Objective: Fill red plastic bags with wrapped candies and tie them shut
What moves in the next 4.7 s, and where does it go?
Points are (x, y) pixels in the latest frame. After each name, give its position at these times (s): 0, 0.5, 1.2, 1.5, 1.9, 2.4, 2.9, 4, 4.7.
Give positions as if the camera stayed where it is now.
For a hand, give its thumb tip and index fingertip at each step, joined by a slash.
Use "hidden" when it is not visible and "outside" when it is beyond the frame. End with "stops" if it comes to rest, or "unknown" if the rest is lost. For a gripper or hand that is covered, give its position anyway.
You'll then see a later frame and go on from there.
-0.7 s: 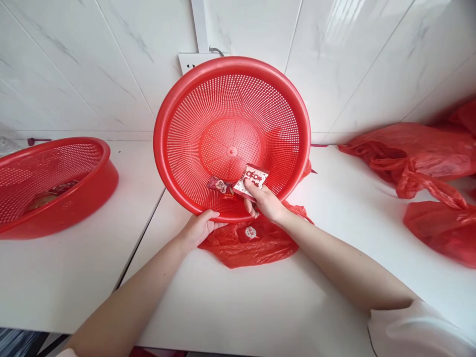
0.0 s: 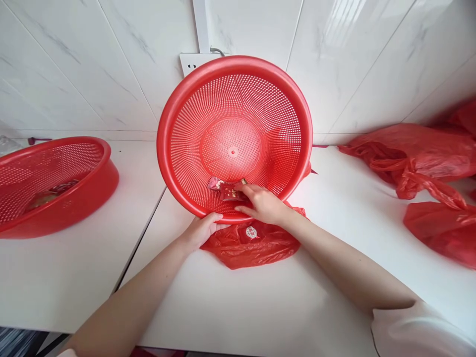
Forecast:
small red plastic colander: (234, 141) (234, 141) (215, 136) (210, 125) (238, 122) (218, 127) (212, 132) (231, 146) (220, 143)
white candy packet with red characters: (237, 192) (248, 173) (259, 218) (262, 225) stops
dark red patterned candy packet: hidden hidden (233, 183) (233, 180) (245, 197) (252, 186) (242, 203) (238, 227) (238, 227)
small orange-red candy: (230, 196) (230, 196) (225, 192) (225, 190) (231, 199) (222, 192) (220, 193) (233, 205) (235, 199)
dark red candy with white emblem: (216, 183) (220, 187) (214, 185) (213, 182) (226, 187) (216, 183) (214, 184) (225, 194) (219, 191)
left hand: (224, 213)/(231, 197) (223, 213)/(230, 197) (219, 207)/(225, 193) (220, 209)/(221, 190) (225, 216)/(231, 199) (216, 208)/(222, 194) (215, 207)/(219, 192) (223, 214)/(228, 198) (217, 208)/(223, 193)
right hand: (239, 203)/(235, 189) (249, 181)/(246, 174) (269, 217)/(262, 208) (258, 190)/(257, 191) (246, 203)/(240, 194) (252, 189)/(252, 183) (244, 204)/(236, 198) (238, 205)/(227, 201) (239, 200)/(229, 193)

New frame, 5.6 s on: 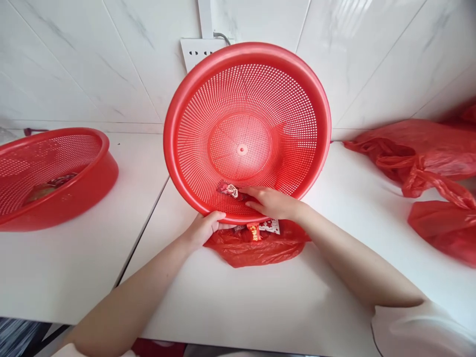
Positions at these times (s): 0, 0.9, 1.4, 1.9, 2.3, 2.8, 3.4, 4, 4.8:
small red plastic colander: (246, 136) (228, 137) (232, 136) (231, 136) (233, 135) (226, 134) (213, 115) (234, 114) (192, 126)
red candy packet with gold edges: (245, 195) (256, 176) (254, 178) (259, 188) (249, 187) (244, 206) (254, 220) stops
dark red candy with white emblem: (228, 188) (226, 187) (226, 187) (226, 188) (227, 188) (223, 185) (220, 181) (237, 204) (236, 199)
left hand: (227, 212)/(234, 198) (219, 204)/(227, 193) (221, 206)/(228, 196) (221, 206)/(229, 196) (221, 207)/(230, 194) (219, 204)/(227, 197) (218, 204)/(223, 193) (221, 209)/(226, 192) (197, 192)/(211, 187)
right hand: (249, 202)/(236, 188) (258, 181)/(250, 171) (252, 182)/(259, 198) (253, 193)/(274, 200) (247, 195)/(245, 205) (246, 213)/(253, 222) (254, 195)/(249, 194) (240, 211)/(230, 198) (244, 199)/(238, 194)

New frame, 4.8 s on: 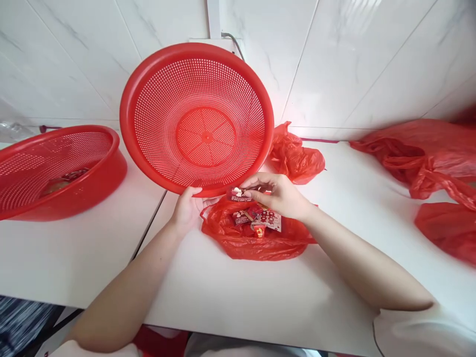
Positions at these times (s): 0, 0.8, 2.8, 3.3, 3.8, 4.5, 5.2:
small red plastic colander: (199, 123) (181, 137) hidden hidden (162, 131) (162, 106) (162, 106)
large red plastic colander: (59, 174) (59, 174) hidden outside outside stops
red plastic bag: (257, 231) (257, 231) (257, 231) (257, 231) (257, 231) (263, 222) hidden
dark red candy with white emblem: (240, 193) (240, 207) (240, 207) (240, 207) (240, 207) (240, 207) hidden
gold and red candy packet: hidden hidden hidden hidden (170, 135) (179, 128) (179, 128)
red candy with white lettering: hidden hidden hidden hidden (197, 145) (203, 137) (203, 137)
red candy with white circle: hidden hidden hidden hidden (166, 149) (174, 143) (174, 143)
small red and white candy: hidden hidden hidden hidden (150, 142) (158, 137) (158, 137)
left hand: (203, 187)/(216, 182) (179, 181)/(188, 179) unknown
right hand: (248, 193)/(242, 190) (255, 203)/(241, 194) (91, 247)/(105, 205) (61, 206)/(86, 182) (142, 256)/(130, 239) (321, 221)/(318, 210) (379, 84)/outside

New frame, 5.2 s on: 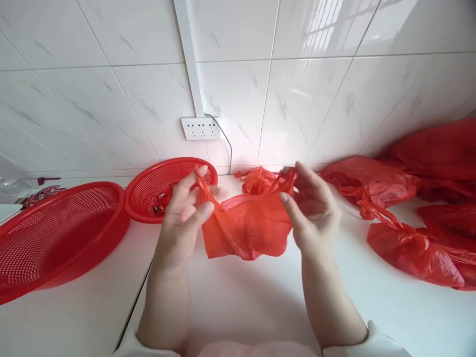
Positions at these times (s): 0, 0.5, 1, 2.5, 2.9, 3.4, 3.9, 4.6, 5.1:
red plastic bag: (247, 226) (237, 224) (239, 226) (246, 223) (242, 228) (248, 229) (254, 246) (439, 214) (417, 222)
left hand: (210, 200)/(205, 173) (237, 206)/(241, 218) (227, 193)/(250, 196) (256, 236)/(260, 196) (211, 201)/(220, 189) (193, 212)/(205, 190) (219, 216)/(219, 200) (223, 213)/(221, 200) (224, 213)/(222, 202)
right hand: (284, 196)/(298, 168) (259, 216)/(241, 199) (261, 200)/(258, 199) (246, 207)/(244, 213) (269, 189)/(271, 208) (309, 178)/(320, 205) (240, 251)/(244, 227) (460, 221)/(447, 203) (379, 203)/(390, 208)

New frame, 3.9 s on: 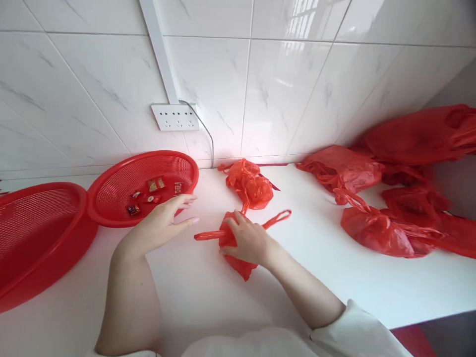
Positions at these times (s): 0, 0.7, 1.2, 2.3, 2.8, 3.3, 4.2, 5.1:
red plastic bag: (238, 245) (399, 201) (385, 211) stops
red plastic bag: (243, 176) (243, 176) (243, 176) (244, 199) (231, 205) (221, 204) (238, 208) (228, 227)
crumpled red plastic bag: (258, 192) (258, 192) (258, 192) (233, 221) hidden hidden (201, 211) (184, 216)
left hand: (199, 218)/(198, 200) (203, 215)/(201, 200) (205, 214)/(203, 202) (213, 198)/(211, 203) (211, 193)/(208, 201) (217, 199)/(211, 190) (224, 217)/(232, 213) (197, 229)/(198, 230)
right hand: (223, 251)/(227, 226) (417, 205)/(407, 189) (352, 192)/(361, 196) (263, 171)/(260, 170) (236, 229)/(228, 204) (232, 207)/(233, 217) (241, 194)/(237, 195) (238, 218)/(237, 213)

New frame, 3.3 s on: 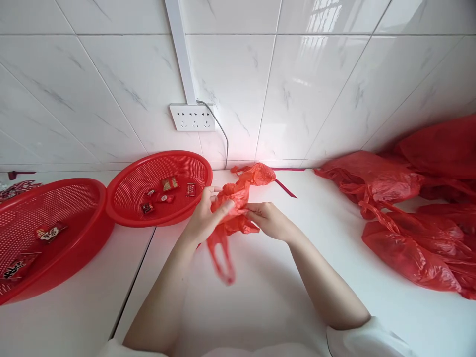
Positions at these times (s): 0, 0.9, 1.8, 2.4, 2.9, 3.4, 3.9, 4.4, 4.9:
small red plastic colander: (159, 188) (159, 188) (159, 188) (159, 188) (159, 188) (159, 188) (159, 188) (161, 191) (176, 177)
red plastic bag: (235, 208) (254, 213) (241, 232) (247, 230) (247, 229) (275, 217) (258, 224) stops
crumpled red plastic bag: hidden (214, 214) (196, 217) (193, 222) (191, 226) (198, 236) (196, 240) stops
gold and red candy packet: (170, 183) (170, 183) (170, 183) (170, 183) (170, 183) (170, 183) (170, 183) (172, 186) (189, 168)
red candy with white lettering: (191, 189) (191, 189) (191, 189) (191, 189) (191, 189) (191, 189) (191, 189) (191, 193) (212, 180)
small dark wrapped candy: (147, 208) (147, 208) (147, 208) (147, 208) (147, 208) (147, 208) (147, 208) (146, 207) (160, 188)
red candy with white circle: (165, 198) (165, 198) (165, 198) (165, 198) (165, 198) (165, 198) (165, 198) (165, 199) (182, 183)
small red and white candy: (151, 192) (151, 192) (151, 192) (151, 192) (151, 192) (151, 192) (151, 192) (153, 191) (168, 172)
left hand: (234, 204)/(226, 193) (238, 222)/(247, 218) (209, 232)/(209, 233) unknown
right hand: (248, 213)/(248, 224) (261, 201)/(256, 202) (252, 223)/(251, 218) (274, 232)/(274, 229) (276, 238)/(252, 208) (290, 225)/(282, 204) (273, 213)/(268, 204) stops

